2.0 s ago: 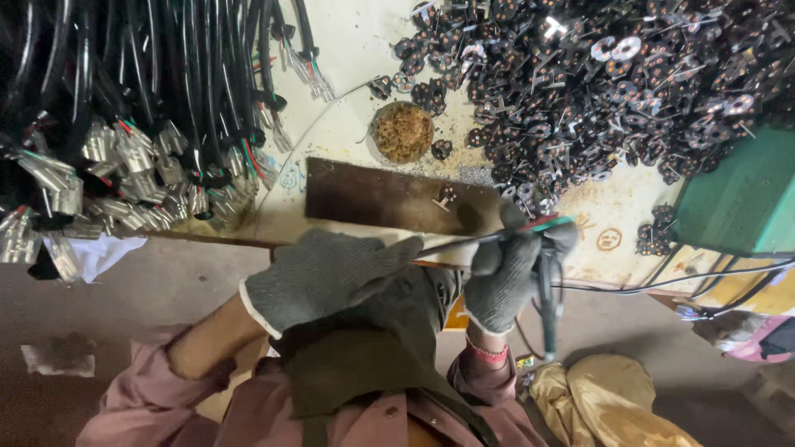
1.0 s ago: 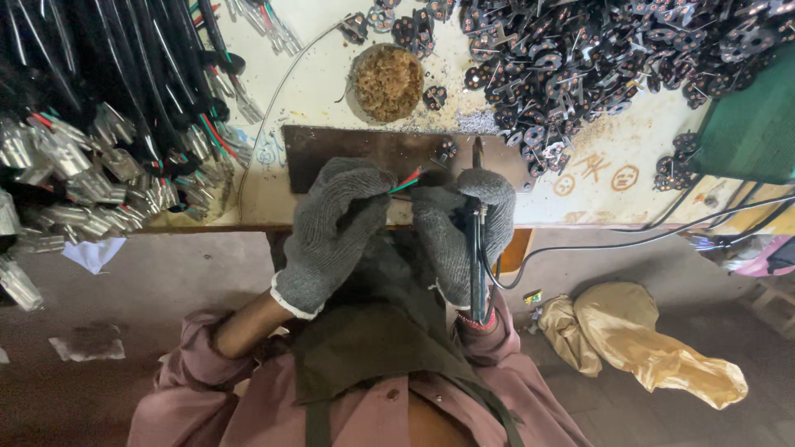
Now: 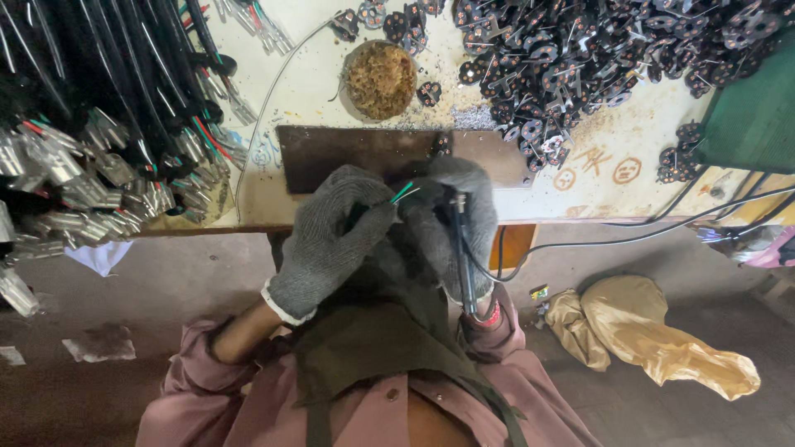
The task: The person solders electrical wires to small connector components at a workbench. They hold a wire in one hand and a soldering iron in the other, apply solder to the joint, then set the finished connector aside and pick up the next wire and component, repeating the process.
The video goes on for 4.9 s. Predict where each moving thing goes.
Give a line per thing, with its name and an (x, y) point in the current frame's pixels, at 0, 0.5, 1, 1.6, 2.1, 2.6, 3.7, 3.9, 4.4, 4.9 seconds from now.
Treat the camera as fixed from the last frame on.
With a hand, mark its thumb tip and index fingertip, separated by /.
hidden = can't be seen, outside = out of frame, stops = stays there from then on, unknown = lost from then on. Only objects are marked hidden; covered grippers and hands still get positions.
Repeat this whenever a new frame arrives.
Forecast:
soldering iron: (461, 242) (478, 236) (480, 227) (475, 202) (456, 201) (456, 245) (446, 242) (449, 241) (447, 241) (436, 240)
black cable with red and green wires: (397, 197) (411, 215) (411, 210) (356, 110) (370, 165) (382, 159) hidden hidden hidden hidden
small round black connector: (441, 144) (441, 144) (441, 144) (441, 144) (408, 158) (394, 159) stops
left hand: (388, 214)/(385, 203) (394, 224)/(399, 224) (401, 217)/(404, 207) (354, 133)/(339, 125) (363, 171)/(354, 162) (380, 182)/(376, 168) (385, 183)/(382, 170) (386, 185)/(384, 170) (387, 184)/(382, 171) (385, 185)/(378, 176)
right hand: (413, 215)/(437, 193) (426, 226)/(461, 183) (426, 218)/(468, 186) (437, 171)/(468, 159) (411, 173)/(436, 158) (432, 229)/(438, 212) (415, 223)/(424, 209) (419, 225)/(426, 209) (423, 223)/(427, 212) (407, 218)/(412, 210)

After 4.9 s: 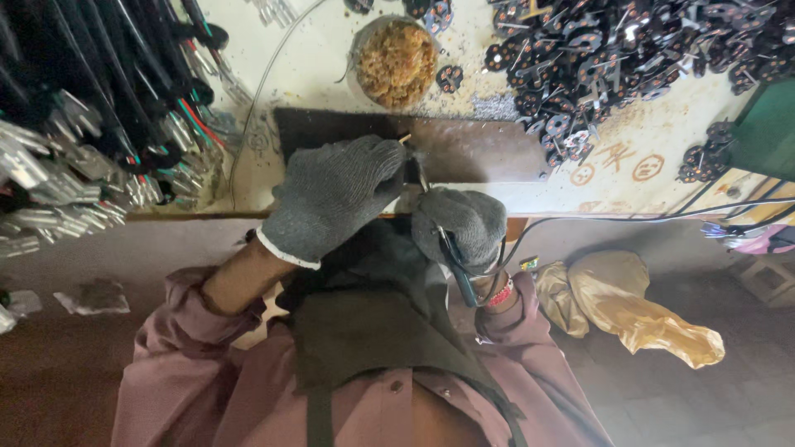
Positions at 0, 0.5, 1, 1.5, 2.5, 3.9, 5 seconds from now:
soldering iron: (445, 238) (446, 236) (449, 236) (499, 221) (468, 198) (467, 225) (470, 229)
black cable with red and green wires: hidden (251, 237) (252, 235) (269, 233) (292, 224) (411, 202) (405, 181)
small round black connector: (406, 144) (405, 145) (405, 145) (420, 156) hidden (409, 154) (419, 157)
left hand: (394, 179)/(387, 170) (394, 179)/(388, 170) (397, 182)/(392, 165) (413, 183)/(410, 173) (436, 197)/(423, 166) (399, 208)/(400, 195) (392, 201)/(389, 166)
right hand: (416, 213)/(422, 207) (419, 217)/(428, 206) (430, 219)/(437, 206) (486, 223)/(497, 204) (458, 170)/(469, 163) (424, 201)/(446, 185) (412, 203)/(445, 185)

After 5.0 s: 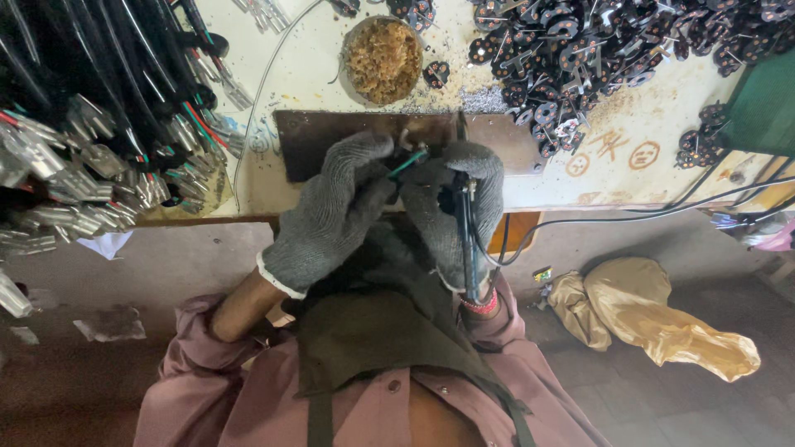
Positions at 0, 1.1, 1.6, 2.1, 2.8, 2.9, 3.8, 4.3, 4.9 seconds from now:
soldering iron: (466, 214) (480, 211) (480, 214) (497, 204) (456, 206) (456, 206) (456, 197) (459, 196) (454, 234)
black cable with red and green wires: (400, 169) (404, 187) (412, 176) (348, 60) (402, 180) (407, 180) (409, 157) (410, 156) (262, 230)
small round black connector: (412, 145) (400, 140) (405, 141) outside (404, 161) (405, 160) (413, 147) stops
left hand: (388, 189)/(382, 153) (391, 199)/(390, 184) (401, 193)/(402, 186) (328, 82)/(320, 76) (400, 212)/(396, 201) (400, 205)/(395, 191) (402, 165)/(397, 155) stops
right hand: (408, 191)/(438, 171) (427, 209)/(466, 165) (431, 183)/(475, 167) (453, 172)/(491, 164) (415, 182)/(438, 166) (417, 183)/(436, 166) (411, 177)/(427, 147) (419, 168)/(434, 144) (437, 223)/(442, 204)

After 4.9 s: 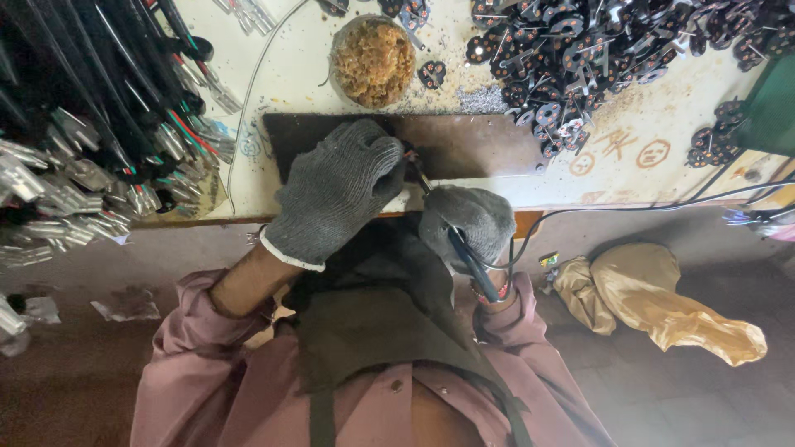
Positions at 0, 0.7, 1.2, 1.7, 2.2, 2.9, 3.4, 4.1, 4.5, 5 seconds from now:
soldering iron: (453, 233) (459, 231) (456, 234) (455, 233) (454, 232) (494, 225) (452, 227) (521, 233) (487, 171) (472, 190)
black cable with red and green wires: (257, 235) hidden hidden (258, 239) hidden hidden (241, 241) (241, 245) hidden hidden
small round black connector: (409, 153) (408, 150) (410, 159) (411, 160) (409, 155) (385, 157) (396, 161) (390, 154) stops
small round black connector: (431, 73) (431, 73) (431, 73) (431, 73) (431, 73) (431, 73) (431, 73) (431, 73) (431, 73) (446, 138)
left hand: (400, 169)/(391, 158) (400, 164)/(394, 155) (398, 172)/(393, 157) (403, 184)/(400, 156) (401, 176)/(394, 160) (379, 163)/(372, 159) stops
right hand: (437, 221)/(442, 203) (430, 217)/(434, 200) (428, 219)/(435, 205) (435, 210)/(439, 197) (425, 223)/(434, 207) (477, 198)/(462, 203) (431, 208)/(437, 196) (516, 222)/(517, 191) (451, 136)/(461, 138) (435, 153)/(478, 136)

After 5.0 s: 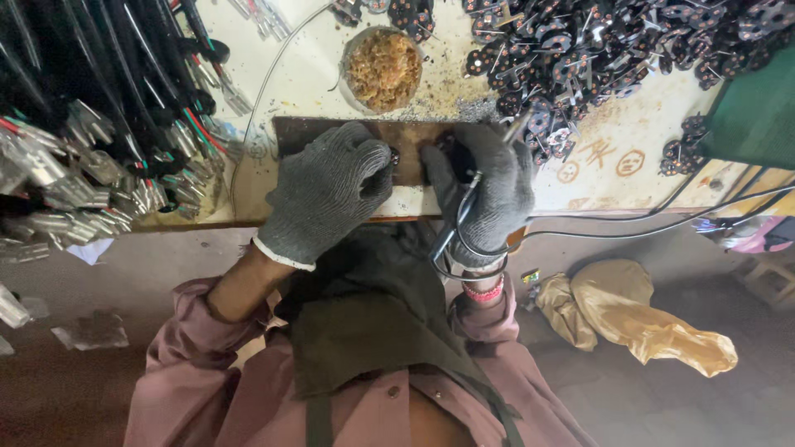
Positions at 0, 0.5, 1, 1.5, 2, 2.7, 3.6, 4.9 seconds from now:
soldering iron: (472, 190) (432, 208) (508, 250) (487, 229) (508, 231) (508, 205) (483, 246) (477, 237)
black cable with red and green wires: hidden hidden hidden (282, 236) (378, 182) hidden hidden hidden
small round black connector: (394, 158) (397, 163) (427, 164) (428, 167) (423, 176) hidden hidden hidden
black cable with red and green wires: hidden hidden hidden hidden hidden hidden (404, 178) (408, 197)
left hand: (385, 169)/(379, 162) (384, 171)/(380, 162) (412, 182)/(411, 170) (417, 186)/(412, 175) (375, 201)/(366, 175) outside (384, 200)/(383, 186) (396, 211)/(392, 200)
right hand: (436, 156)/(478, 139) (435, 174)/(444, 146) (472, 211)/(473, 204) (463, 214)/(471, 195) (487, 182)/(469, 186) (491, 164)/(481, 168) (468, 191)/(494, 181) (417, 219)/(434, 198)

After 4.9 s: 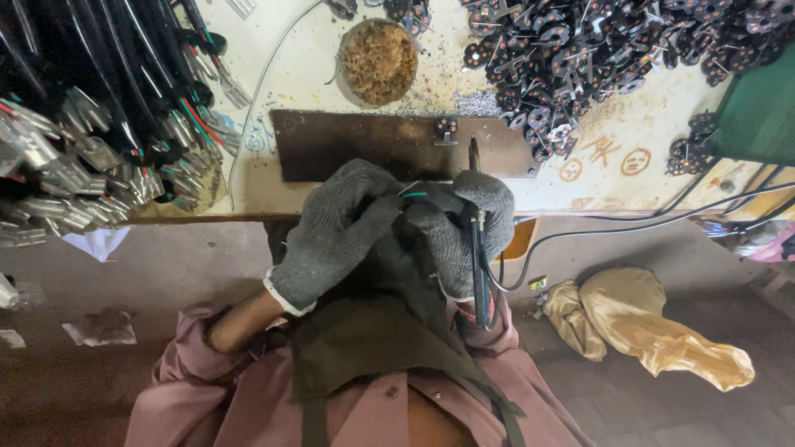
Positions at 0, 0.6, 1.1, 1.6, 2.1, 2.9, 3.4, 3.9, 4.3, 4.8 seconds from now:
soldering iron: (478, 236) (541, 218) (479, 235) (496, 225) (491, 212) (467, 202) (462, 176) (467, 239) stops
small round black connector: (446, 130) (446, 130) (446, 130) (446, 130) (446, 130) (446, 130) (410, 121) (418, 149) stops
black cable with red and green wires: (407, 194) (397, 208) (406, 210) (398, 201) (420, 201) (354, 142) (360, 151) (270, 222) (271, 221) (274, 216)
left hand: (394, 206)/(391, 196) (389, 221)/(385, 213) (392, 212)/(388, 208) (387, 213)/(383, 201) (404, 206)/(402, 197) (346, 152)/(331, 145) (349, 155)/(341, 149) (406, 176)/(402, 157) (407, 173)/(400, 162) (410, 185)/(409, 165)
right hand: (417, 216)/(435, 196) (476, 187)/(518, 175) (425, 210)/(461, 191) (439, 203)/(453, 189) (429, 198)/(467, 172) (413, 180)/(453, 165) (406, 140)/(446, 124) (446, 224)/(456, 209) (436, 221)/(440, 216) (435, 227)/(446, 209)

